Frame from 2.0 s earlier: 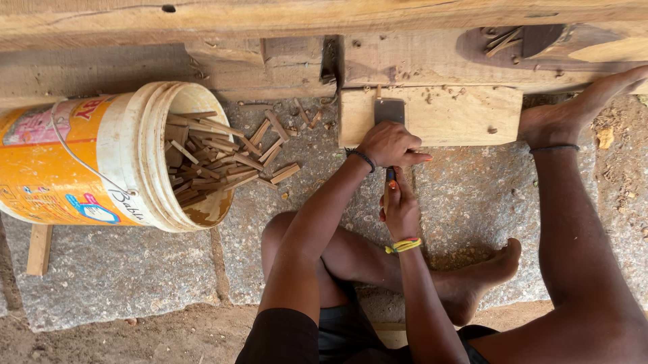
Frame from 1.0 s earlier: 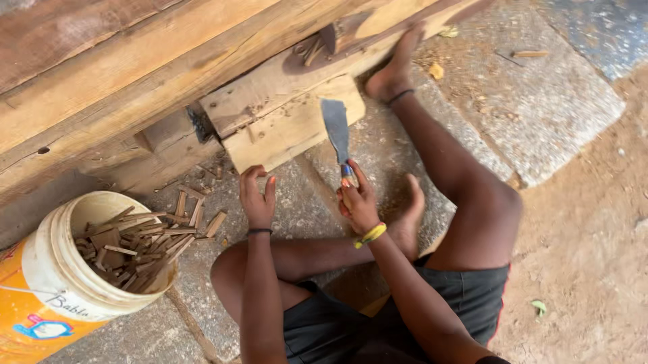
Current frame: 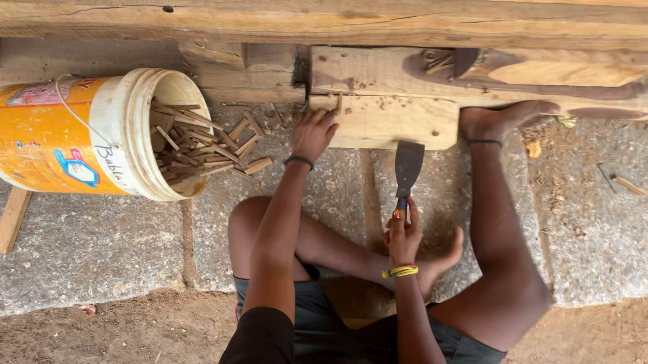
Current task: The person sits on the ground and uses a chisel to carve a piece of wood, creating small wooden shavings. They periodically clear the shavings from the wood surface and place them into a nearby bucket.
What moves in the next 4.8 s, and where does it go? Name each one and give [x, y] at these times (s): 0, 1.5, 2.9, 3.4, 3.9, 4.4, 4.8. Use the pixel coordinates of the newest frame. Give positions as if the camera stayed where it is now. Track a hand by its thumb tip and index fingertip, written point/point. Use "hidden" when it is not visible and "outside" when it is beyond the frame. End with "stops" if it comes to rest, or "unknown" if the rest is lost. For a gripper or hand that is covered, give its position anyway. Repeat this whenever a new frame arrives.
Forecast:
wide-bladed chisel with wooden handle: [404, 189] [356, 153] [353, 142] [353, 133] [364, 159] [358, 156] [356, 156]
left hand: [336, 124]/[335, 109] [391, 166]/[381, 160] [386, 149]/[376, 148] [383, 136]/[368, 137] [396, 164]/[384, 163] [391, 154]/[379, 159] [390, 153]/[373, 158]
right hand: [398, 213]/[408, 196] [364, 175]/[355, 172] [353, 164]/[356, 155] [355, 158]/[355, 147] [371, 180]/[368, 171] [369, 177]/[365, 166] [365, 177]/[363, 165]

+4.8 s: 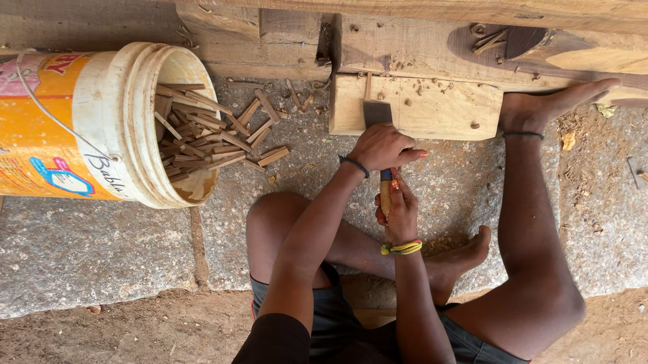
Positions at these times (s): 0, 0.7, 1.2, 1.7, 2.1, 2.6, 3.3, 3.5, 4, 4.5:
wide-bladed chisel with wooden handle: [383, 156] [384, 155] [384, 154] [381, 150] [378, 151] [378, 144] [378, 120] [375, 125] [435, 146] [416, 157]
left hand: [424, 156]/[401, 156] [426, 157]/[404, 155] [426, 156]/[404, 155] [422, 150]/[405, 148] [417, 149]/[405, 146] [418, 144]/[397, 142] [419, 119]/[400, 117] [411, 127]/[393, 123] [370, 115]/[359, 92] [361, 108]/[348, 94]
right hand: [395, 184]/[391, 167] [398, 183]/[390, 168] [396, 184]/[391, 167] [389, 183]/[387, 164] [380, 180]/[382, 163] [378, 174]/[381, 157] [379, 148]/[381, 132] [381, 151]/[382, 135] [435, 176]/[437, 159] [418, 183]/[419, 166]

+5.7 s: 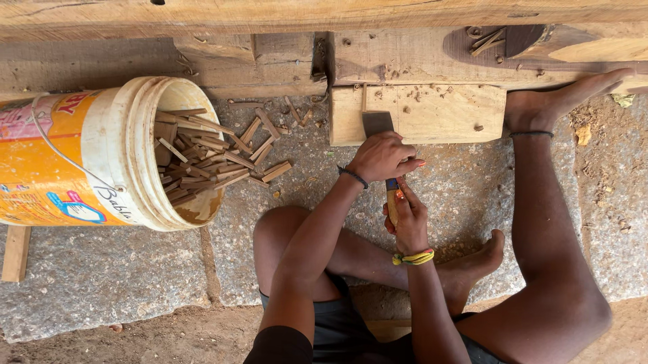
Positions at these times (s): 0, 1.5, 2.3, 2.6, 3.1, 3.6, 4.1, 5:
wide-bladed chisel with wooden handle: [387, 166] [386, 166] [387, 166] [386, 166] [383, 165] [381, 154] [378, 141] [387, 165]
left hand: [420, 165]/[408, 159] [425, 166]/[401, 162] [428, 165]/[402, 162] [426, 164]/[404, 161] [420, 156]/[405, 154] [416, 153]/[394, 153] [417, 135]/[406, 132] [424, 161]/[407, 159]
right hand: [400, 195]/[396, 178] [401, 194]/[395, 177] [402, 192]/[396, 177] [400, 192]/[395, 177] [390, 192]/[390, 174] [383, 185]/[386, 168] [384, 166]/[382, 148] [399, 195]/[396, 176]

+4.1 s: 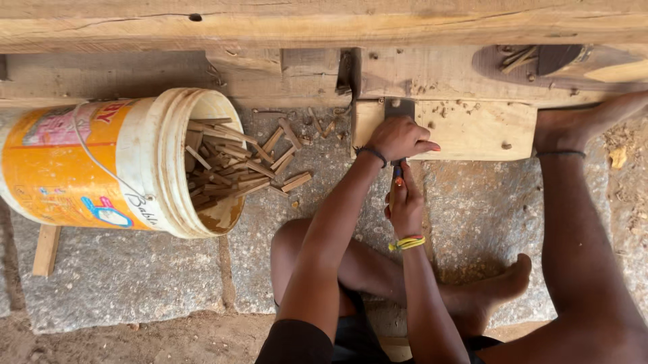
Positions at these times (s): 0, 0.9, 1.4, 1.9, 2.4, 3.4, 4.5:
wide-bladed chisel with wooden handle: [398, 149] [406, 174] [406, 173] [404, 171] [400, 168] [397, 154] [424, 150]
left hand: [439, 145]/[428, 140] [446, 172]/[427, 169] [442, 167]/[426, 166] [442, 161]/[420, 164] [439, 165]/[418, 159] [437, 153]/[414, 148] [387, 129]/[375, 111]
right hand: [403, 175]/[402, 156] [417, 206]/[415, 186] [417, 204]/[415, 183] [413, 201]/[413, 181] [404, 199]/[407, 180] [399, 187]/[402, 168] [426, 186]/[428, 164]

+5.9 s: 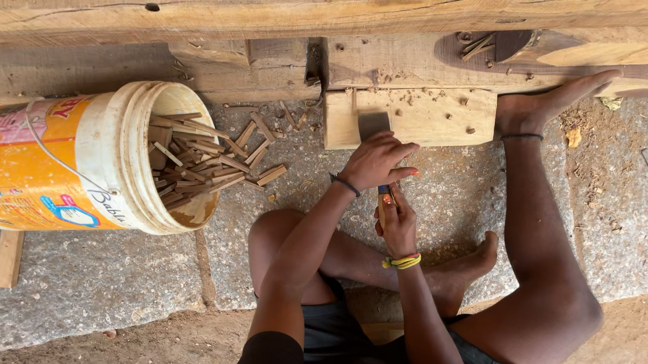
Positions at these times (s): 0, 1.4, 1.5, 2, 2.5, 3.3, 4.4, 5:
wide-bladed chisel with wooden handle: [381, 169] [367, 137] [365, 136] [488, 174] [568, 263] outside [644, 339] [628, 328]
small wooden peg: [354, 100] [354, 100] [354, 100] [354, 100] [356, 155] [338, 244] [437, 228] [432, 204]
left hand: [415, 173]/[414, 147] [394, 127]/[388, 129] [391, 125]/[386, 128] [378, 116]/[347, 90] [352, 169]/[345, 170] [330, 275]/[327, 267] [449, 240]/[443, 234] [436, 218]/[429, 209]
right hand: [389, 200]/[389, 179] [371, 171]/[371, 153] [366, 164]/[367, 147] [478, 197]/[481, 180] [555, 297]/[558, 268] outside [595, 360]/[597, 339] [577, 357]/[586, 329]

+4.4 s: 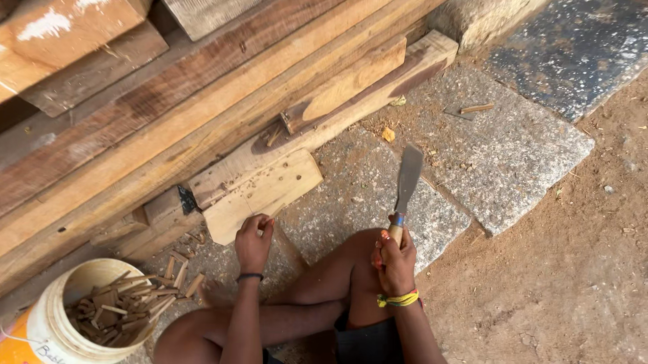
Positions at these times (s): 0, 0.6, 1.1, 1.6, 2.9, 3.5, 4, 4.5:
wide-bladed chisel with wooden handle: [403, 202] [390, 202] [399, 197] [387, 166] [361, 209] [356, 194] [360, 175] [362, 204]
small wooden peg: [269, 220] [262, 209] [242, 200] [258, 139] hidden hidden hidden hidden
left hand: [272, 222]/[266, 220] [260, 214]/[254, 212] [241, 208]/[236, 205] [263, 136]/[258, 137] [231, 200]/[205, 197] [238, 168]/[207, 174] [319, 145]/[303, 133] [244, 197]/[217, 196]
right hand: [384, 235]/[387, 222] [372, 241]/[379, 221] [380, 233]/[388, 216] [371, 201]/[376, 186] [344, 250]/[361, 229] [342, 228]/[356, 207] [343, 210]/[352, 196] [356, 239]/[369, 220]

